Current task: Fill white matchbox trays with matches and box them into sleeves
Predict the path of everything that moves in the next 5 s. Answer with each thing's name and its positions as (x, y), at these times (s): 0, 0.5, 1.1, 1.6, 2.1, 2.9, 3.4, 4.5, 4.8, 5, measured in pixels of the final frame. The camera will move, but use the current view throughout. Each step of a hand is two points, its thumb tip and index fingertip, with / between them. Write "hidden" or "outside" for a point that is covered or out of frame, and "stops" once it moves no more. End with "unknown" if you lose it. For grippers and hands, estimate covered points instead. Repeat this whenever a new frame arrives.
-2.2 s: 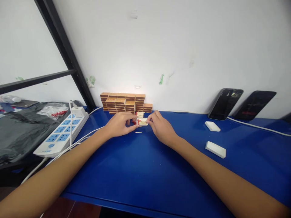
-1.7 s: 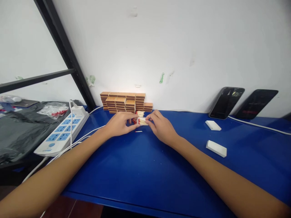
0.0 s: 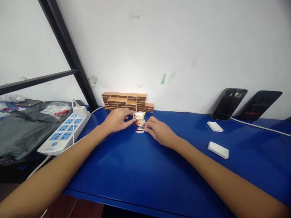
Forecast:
red-tipped match: hidden hidden (146, 126) (152, 131) (153, 129) (153, 128) (153, 121) hidden hidden hidden
small bunch of red-tipped matches: hidden (138, 132) (138, 132) (138, 132) (138, 132) (138, 132) (138, 132) (138, 132) (139, 133) (144, 120)
right hand: (146, 129)/(146, 130) (145, 130)/(145, 131) (150, 125)/(149, 127) (156, 132)/(156, 132) (156, 128)/(158, 130) (158, 127)/(158, 130) (158, 121)/(159, 123) (144, 133)/(144, 132) (143, 131)/(143, 133) (148, 123)/(147, 124)

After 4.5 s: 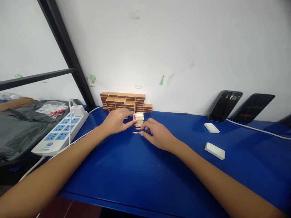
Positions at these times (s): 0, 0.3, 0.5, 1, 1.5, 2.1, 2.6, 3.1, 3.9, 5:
small bunch of red-tipped matches: (136, 133) (137, 133) (143, 121) hidden hidden hidden hidden hidden hidden hidden
right hand: (142, 133)/(142, 132) (141, 132)/(141, 133) (146, 124)/(146, 125) (146, 127)/(144, 128) (147, 124)/(146, 125) (145, 126)/(144, 126) (143, 128)/(143, 129) (145, 124)/(145, 125) (145, 127)/(143, 128) (143, 129)/(144, 130)

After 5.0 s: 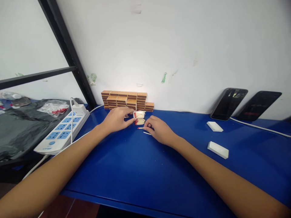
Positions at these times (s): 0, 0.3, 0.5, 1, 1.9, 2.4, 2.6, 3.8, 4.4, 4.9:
white matchbox tray with matches: (139, 114) (140, 119) (145, 122) (139, 115) stops
red-tipped match: (141, 128) (143, 122) (145, 119) hidden hidden hidden hidden hidden hidden hidden
left hand: (135, 119)/(135, 114) (137, 122)/(137, 117) (141, 126)/(141, 119) (136, 119)/(135, 114) stops
right hand: (144, 128)/(145, 128) (147, 122)/(148, 123) (149, 119)/(149, 121) (144, 131)/(147, 131) (145, 128)/(144, 129) (145, 128)/(147, 130) (147, 127)/(147, 128) (148, 123)/(146, 124) (144, 126)/(143, 126) (145, 126)/(144, 128)

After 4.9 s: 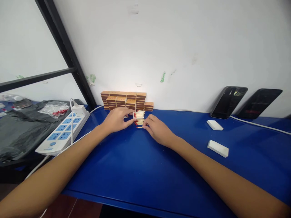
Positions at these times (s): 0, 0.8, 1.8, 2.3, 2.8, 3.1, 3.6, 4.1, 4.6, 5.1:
white matchbox tray with matches: (139, 115) (139, 114) (139, 115) (139, 115) (138, 115) (138, 115) (143, 120) (139, 116) (139, 115) (143, 120)
red-tipped match: hidden hidden hidden (140, 126) (140, 127) (141, 126) (144, 118) hidden hidden hidden
left hand: (135, 119)/(135, 114) (136, 119)/(135, 114) (135, 119)/(135, 114) (135, 119)/(135, 114) (135, 119)/(134, 114) (135, 119)/(135, 114) (139, 124)/(139, 118) (137, 120)/(136, 116) (135, 120)/(135, 115) (139, 124)/(140, 119)
right hand: (145, 125)/(144, 127) (148, 122)/(146, 124) (144, 125)/(143, 127) (146, 126)/(144, 128) (146, 127)/(144, 128) (146, 126)/(146, 128) (149, 119)/(148, 119) (147, 122)/(146, 124) (145, 125)/(145, 127) (149, 119)/(148, 121)

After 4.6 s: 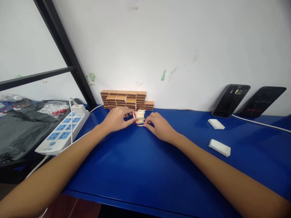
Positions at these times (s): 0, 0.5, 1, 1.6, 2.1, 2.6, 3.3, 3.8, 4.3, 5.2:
white matchbox tray with matches: (139, 114) (143, 120) (143, 118) (139, 113) (137, 113) (138, 114) (142, 117) (139, 113) stops
left hand: (136, 119)/(135, 115) (140, 123)/(140, 118) (139, 122)/(139, 118) (136, 118)/(136, 115) (135, 117)/(134, 114) (136, 119)/(135, 115) (139, 122)/(139, 116) (136, 118)/(135, 114) stops
right hand: (145, 125)/(146, 126) (149, 118)/(149, 120) (149, 118)/(148, 119) (148, 118)/(143, 117) (145, 123)/(141, 124) (145, 124)/(147, 125) (147, 118)/(147, 119) (144, 125)/(141, 125) (144, 125)/(140, 124) (144, 126)/(143, 128)

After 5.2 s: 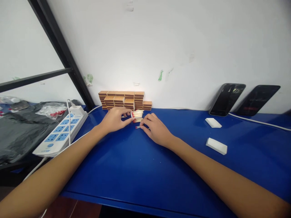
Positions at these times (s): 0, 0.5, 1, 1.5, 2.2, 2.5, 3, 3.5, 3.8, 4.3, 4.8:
white matchbox tray with matches: (137, 114) (137, 116) (138, 117) (142, 120) (139, 115) (136, 112) (136, 114) (141, 119) (138, 114) stops
red-tipped match: (138, 127) (138, 127) (140, 122) (143, 119) hidden hidden hidden hidden hidden hidden hidden
left hand: (134, 119)/(133, 115) (135, 120)/(134, 116) (135, 121)/(135, 116) (139, 125)/(139, 119) (137, 121)/(136, 116) (134, 116)/(132, 112) (134, 118)/(133, 114) (138, 123)/(139, 117) (136, 119)/(134, 115) stops
right hand: (142, 126)/(141, 128) (141, 127)/(141, 128) (143, 122)/(143, 124) (147, 118)/(146, 119) (147, 118)/(145, 119) (143, 123)/(141, 123) (144, 122)/(145, 123) (147, 118)/(146, 119) (147, 118)/(145, 118) (146, 123)/(146, 124) (146, 123)/(147, 125)

